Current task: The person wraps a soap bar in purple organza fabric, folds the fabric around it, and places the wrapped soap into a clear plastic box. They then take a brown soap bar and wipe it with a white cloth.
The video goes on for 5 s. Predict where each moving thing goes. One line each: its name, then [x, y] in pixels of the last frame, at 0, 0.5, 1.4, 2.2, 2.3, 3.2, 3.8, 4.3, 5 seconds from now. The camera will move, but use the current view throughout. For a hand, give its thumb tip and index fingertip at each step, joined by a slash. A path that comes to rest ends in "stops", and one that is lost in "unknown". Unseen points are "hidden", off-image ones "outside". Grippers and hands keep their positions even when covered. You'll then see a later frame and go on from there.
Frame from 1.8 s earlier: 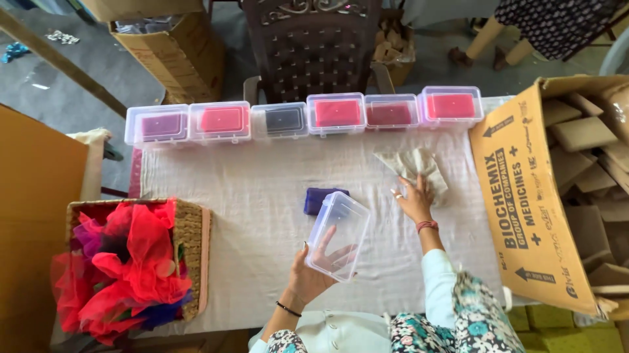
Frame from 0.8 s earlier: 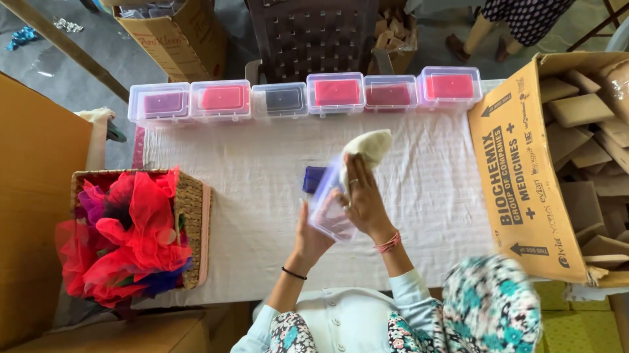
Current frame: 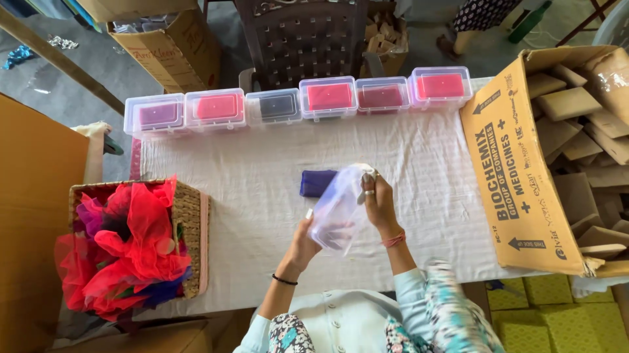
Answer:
clear plastic box with hinged lid: [338, 209] [316, 181] [309, 198] [302, 187] [323, 190] [311, 199] [311, 203] [313, 193] [315, 190]
white wiping cloth: [363, 178] [344, 209] [349, 177] [342, 195] [353, 194] [337, 207] [328, 160] [330, 163] [327, 189]
left hand: [308, 214]/[338, 206] [291, 198]/[311, 184] [308, 205]/[326, 193] [335, 216]/[295, 190] [345, 232]/[309, 189] [318, 237]/[313, 193] [298, 228]/[329, 190] [323, 231]/[323, 185] [341, 229]/[299, 174]
right hand: [367, 187]/[362, 163] [344, 214]/[342, 196] [341, 222]/[336, 195] [339, 215]/[334, 198] [345, 212]/[339, 204] [340, 207]/[335, 200] [337, 180]/[323, 173] [341, 192]/[326, 173] [355, 187]/[333, 189]

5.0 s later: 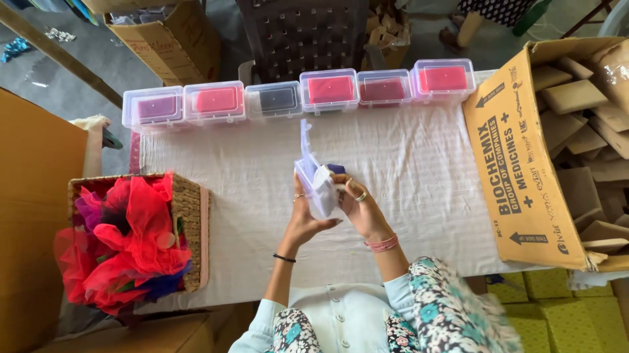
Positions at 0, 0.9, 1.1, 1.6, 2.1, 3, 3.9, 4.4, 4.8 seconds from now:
clear plastic box with hinged lid: [314, 184] [306, 178] [326, 177] [308, 185] [269, 192] [282, 225] stops
white wiping cloth: [326, 183] [328, 183] [332, 189] [350, 171] [390, 183] [394, 161] stops
soap bar wrapped in purple organza: [333, 172] [333, 172] [333, 172] [333, 172] [333, 172] [318, 160] [333, 179] [318, 222] [317, 237]
left hand: [341, 223]/[298, 169] [291, 192]/[305, 178] [288, 195]/[314, 183] [272, 195]/[295, 182] [273, 204]/[264, 188] [307, 177]/[296, 165] [330, 208]/[318, 180] [314, 234]/[313, 211] [313, 247]/[311, 219]
right hand: [354, 181]/[333, 183] [326, 207]/[323, 196] [313, 214]/[302, 203] [340, 190]/[332, 178] [389, 193]/[390, 181] [336, 176]/[344, 168] [350, 197]/[359, 164] [336, 237]/[327, 217] [334, 249]/[318, 219]

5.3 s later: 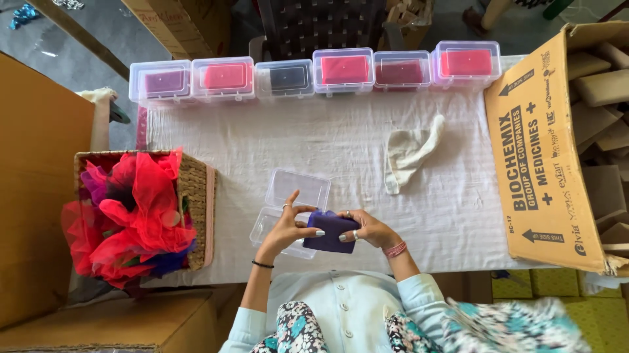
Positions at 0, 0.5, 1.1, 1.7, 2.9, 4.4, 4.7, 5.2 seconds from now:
clear plastic box with hinged lid: [291, 213] [309, 204] [326, 184] stops
soap bar wrapped in purple organza: [331, 232] [337, 212] [329, 213] [331, 216] [326, 210] [328, 212] [331, 218] [331, 222]
left hand: [318, 232]/[297, 190] [275, 217]/[275, 210] [322, 224]/[321, 199] [323, 222]/[322, 203] [319, 224]/[305, 205] [324, 225]/[322, 201] [320, 231]/[323, 206] [322, 236]/[317, 209]
right hand: [341, 241]/[330, 223] [344, 222]/[341, 203] [335, 219]/[326, 203] [340, 221]/[341, 200] [343, 215]/[355, 197] [336, 222]/[336, 201] [345, 229]/[338, 204] [345, 226]/[337, 205]

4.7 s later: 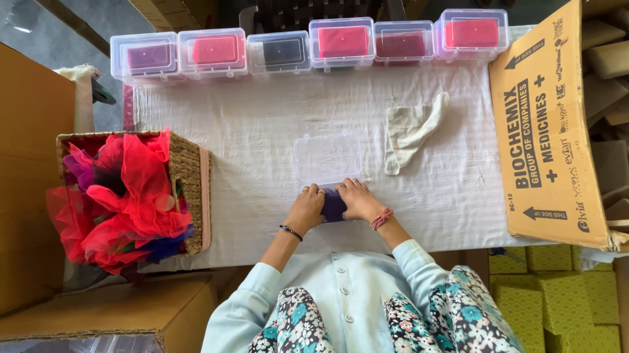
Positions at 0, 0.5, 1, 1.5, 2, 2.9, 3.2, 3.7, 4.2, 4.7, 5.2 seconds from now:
soap bar wrapped in purple organza: [332, 204] [332, 208] [328, 207] [330, 203] [332, 219] [334, 187] [333, 191] [333, 191] [326, 186] [331, 189] [329, 190]
left hand: [322, 217]/[324, 192] [323, 222]/[318, 195] [323, 224]/[314, 194] [325, 219]/[318, 194] [325, 211]/[322, 208] [324, 178]/[322, 180] [326, 184]/[324, 184] [323, 181]/[322, 182] [326, 213]/[308, 191] [321, 187]/[320, 183] [318, 180]/[312, 170]
right hand: [346, 214]/[339, 190] [347, 212]/[339, 190] [344, 218]/[340, 191] [339, 216]/[332, 194] [340, 227]/[335, 205] [347, 190]/[341, 176] [349, 193]/[341, 181] [345, 189]/[336, 183] [345, 195]/[336, 180] [348, 195]/[335, 177] [344, 194]/[331, 183]

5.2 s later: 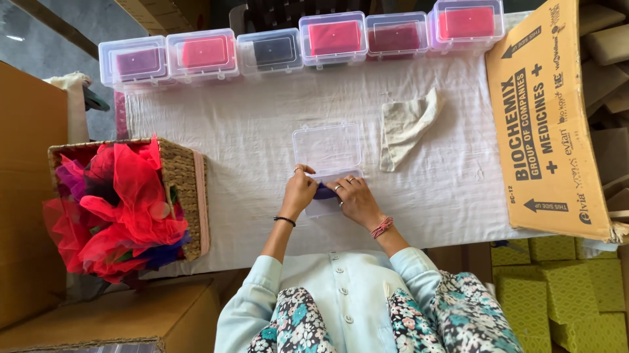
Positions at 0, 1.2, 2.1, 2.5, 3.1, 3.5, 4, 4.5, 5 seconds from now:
soap bar wrapped in purple organza: [326, 191] [339, 184] [337, 195] [339, 198] [335, 198] [335, 201] [335, 204] stops
left hand: [315, 181]/[309, 172] [321, 193]/[322, 183] [319, 192]/[327, 179] [321, 192]/[333, 187] [320, 198]/[319, 182] [321, 205]/[319, 186] [324, 208]/[318, 189] [332, 214]/[317, 186] [326, 215]/[322, 192]
right hand: [342, 195]/[328, 185] [354, 203]/[362, 180] [349, 189]/[344, 184] [349, 189]/[348, 182] [352, 193]/[345, 182] [352, 194]/[343, 185] [352, 196]/[343, 188] [347, 203]/[338, 185] [335, 218]/[332, 190]

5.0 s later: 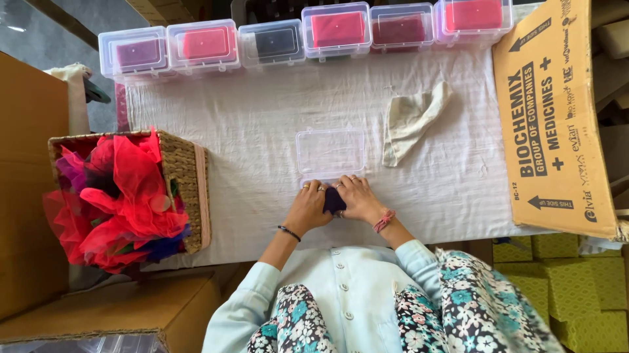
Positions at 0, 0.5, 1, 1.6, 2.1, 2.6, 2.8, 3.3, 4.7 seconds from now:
clear plastic box with hinged lid: [332, 174] [332, 174] [332, 174] [332, 174] [332, 203] [336, 196] [338, 170] [389, 59] outside
soap bar wrapped in purple organza: [333, 200] [333, 198] [327, 201] [334, 200] [332, 208] [334, 205] [336, 188] [393, 93] [403, 20]
left hand: [328, 212]/[325, 188] [331, 208]/[322, 190] [320, 206]/[311, 187] [314, 209]/[302, 193] [280, 183]/[293, 174] [317, 209]/[301, 186] [318, 200]/[302, 180] [321, 201]/[309, 179] [320, 198]/[311, 178]
right hand: [337, 214]/[335, 186] [338, 211]/[332, 184] [335, 215]/[329, 184] [345, 197]/[349, 173] [382, 169]/[364, 179] [359, 206]/[359, 195] [337, 223]/[335, 190] [402, 125]/[387, 111] [407, 65]/[407, 38]

